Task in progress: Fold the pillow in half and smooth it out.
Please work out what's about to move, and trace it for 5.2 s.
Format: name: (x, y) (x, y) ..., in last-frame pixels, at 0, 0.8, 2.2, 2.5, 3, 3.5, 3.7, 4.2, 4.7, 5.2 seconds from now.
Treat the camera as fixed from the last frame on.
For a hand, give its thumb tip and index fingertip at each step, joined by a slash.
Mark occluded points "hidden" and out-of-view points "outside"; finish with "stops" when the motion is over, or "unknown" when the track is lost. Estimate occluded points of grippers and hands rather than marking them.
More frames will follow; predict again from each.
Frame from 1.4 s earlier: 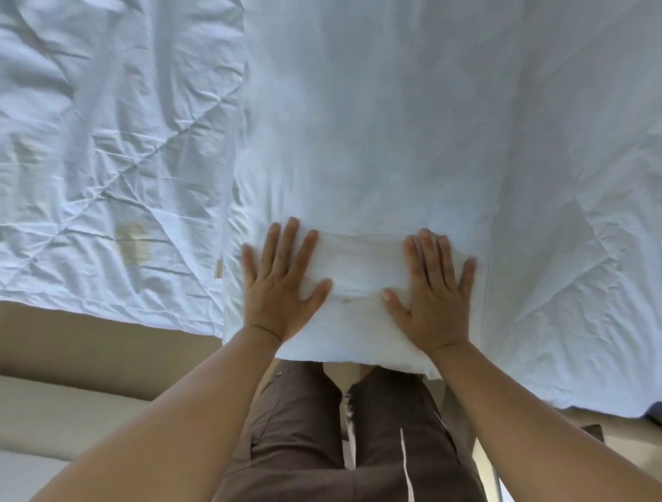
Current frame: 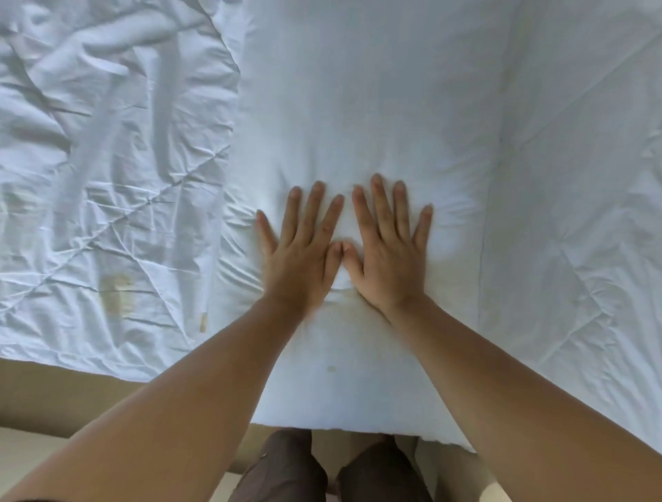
white pillow: (357, 176) (362, 157) (358, 199) (357, 185) (359, 209) (362, 196) (360, 196) (363, 177) (357, 158) (359, 172)
left hand: (337, 241)/(333, 199) (326, 238)/(309, 193) (346, 132)/(340, 89) (350, 132)/(346, 92) (346, 137)/(335, 91) (325, 144)/(301, 105) (325, 139)/(303, 103) (346, 30)/outside (352, 28)/outside (342, 30)/outside
right hand: (348, 239)/(363, 191) (375, 237)/(400, 191) (360, 140)/(380, 86) (360, 133)/(376, 93) (372, 141)/(393, 94) (401, 148)/(428, 107) (398, 141)/(423, 103) (369, 37)/outside (361, 35)/outside (383, 36)/outside

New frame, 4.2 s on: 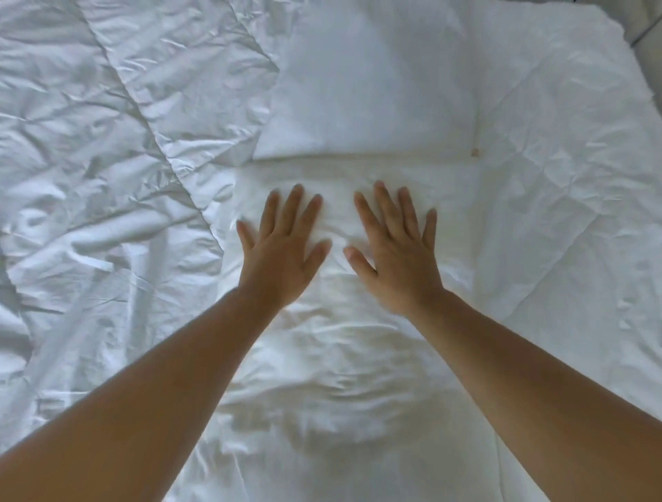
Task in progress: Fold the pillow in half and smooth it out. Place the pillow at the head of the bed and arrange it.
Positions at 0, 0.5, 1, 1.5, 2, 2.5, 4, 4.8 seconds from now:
white pillow: (352, 378) (343, 331) (347, 351) (344, 343) (352, 396) (358, 431) (373, 431) (377, 403)
left hand: (326, 239)/(316, 195) (330, 212)/(322, 181) (322, 221)/(307, 183) (306, 230)/(281, 194) (330, 265)/(273, 227) (311, 490)/(234, 414) outside/(469, 483) (480, 369)/(456, 323)
right hand: (347, 247)/(360, 197) (339, 215)/(352, 182) (359, 223)/(375, 184) (380, 230)/(403, 198) (364, 263)/(413, 242) (374, 468)/(445, 399) outside outside

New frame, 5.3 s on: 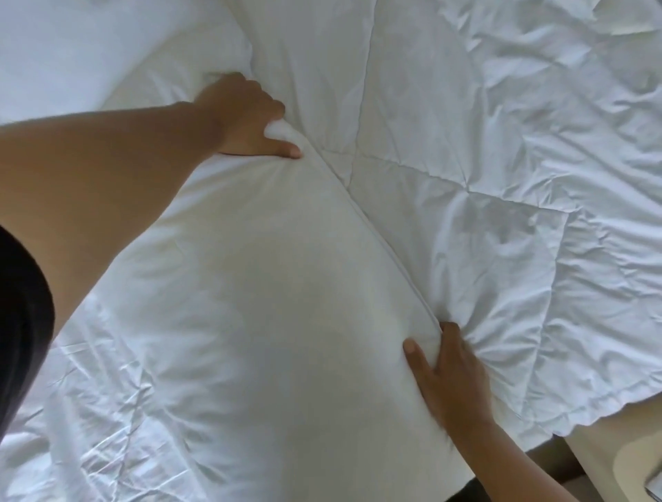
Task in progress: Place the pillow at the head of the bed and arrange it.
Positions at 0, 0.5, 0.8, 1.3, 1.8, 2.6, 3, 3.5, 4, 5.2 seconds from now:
white pillow: (284, 300) (323, 313) (553, 262) outside hidden hidden outside outside outside outside
left hand: (300, 156)/(264, 127) (307, 80)/(239, 56) outside unknown
right hand: (406, 342)/(432, 333) (468, 360)/(492, 362) outside unknown

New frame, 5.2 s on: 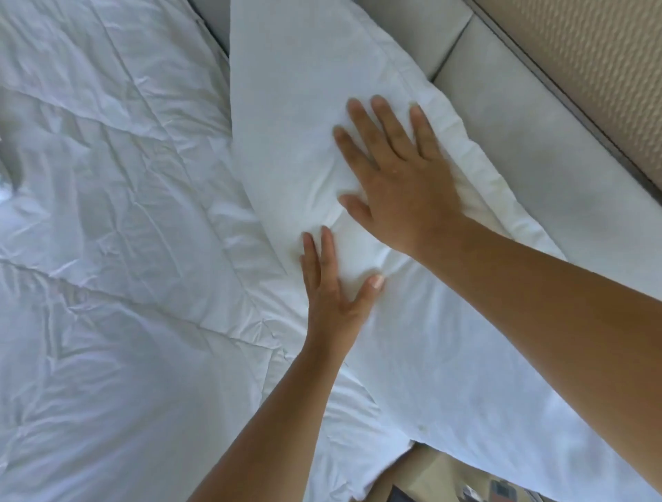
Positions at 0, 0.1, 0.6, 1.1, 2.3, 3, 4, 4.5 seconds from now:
white pillow: (388, 264) (392, 263) (394, 259) (380, 235) (374, 206) (399, 278) (399, 253) (399, 253)
left hand: (380, 273)/(326, 227) (375, 278)/(320, 238) (370, 283)/(322, 248) (317, 191)/(272, 155) (283, 138)/(255, 123) (434, 366)/(354, 320) outside/(373, 395) outside
right hand: (347, 187)/(347, 120) (351, 184)/(352, 116) (352, 189)/(351, 116) (272, 116)/(255, 39) (270, 79)/outside (387, 294)/(393, 193) outside/(527, 374) outside

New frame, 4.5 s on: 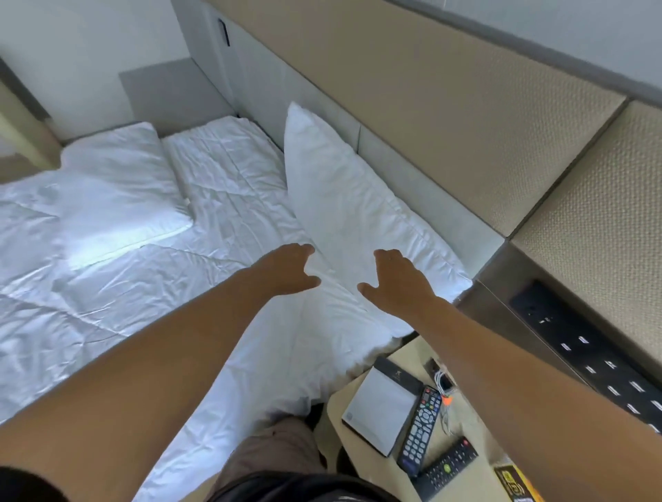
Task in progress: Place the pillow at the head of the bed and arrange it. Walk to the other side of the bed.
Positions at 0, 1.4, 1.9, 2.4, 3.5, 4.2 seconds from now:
left hand: (318, 279)/(311, 247) outside unknown
right hand: (360, 284)/(378, 256) outside outside unknown

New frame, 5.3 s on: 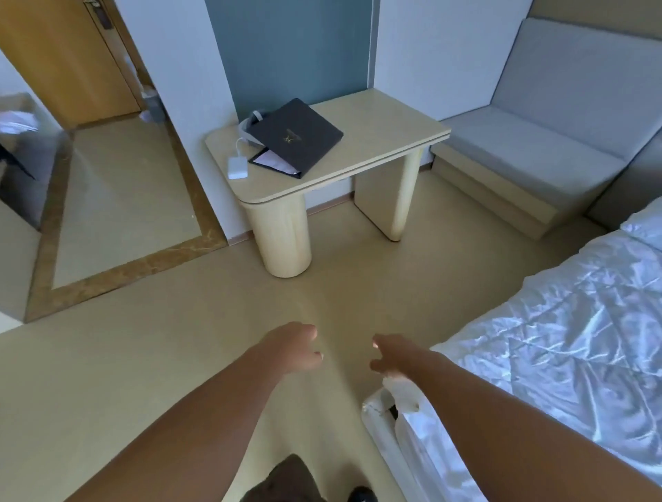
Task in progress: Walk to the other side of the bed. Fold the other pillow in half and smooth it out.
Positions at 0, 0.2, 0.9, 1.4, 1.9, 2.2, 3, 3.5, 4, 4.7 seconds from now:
white pillow: (647, 223) (647, 223) (647, 223) (647, 223) (647, 223) (647, 223) (647, 223) outside outside outside
left hand: (321, 353)/(311, 334) (334, 288)/(329, 276) (419, 191)/(418, 188) (509, 164)/(506, 163) (571, 147)/(568, 150) (612, 145)/(612, 150) outside outside outside outside
right hand: (372, 362)/(376, 345) (377, 303)/(383, 295) (450, 214)/(460, 215) (535, 185)/(541, 191) (600, 161)/(607, 170) (624, 168)/(631, 178) outside outside outside outside

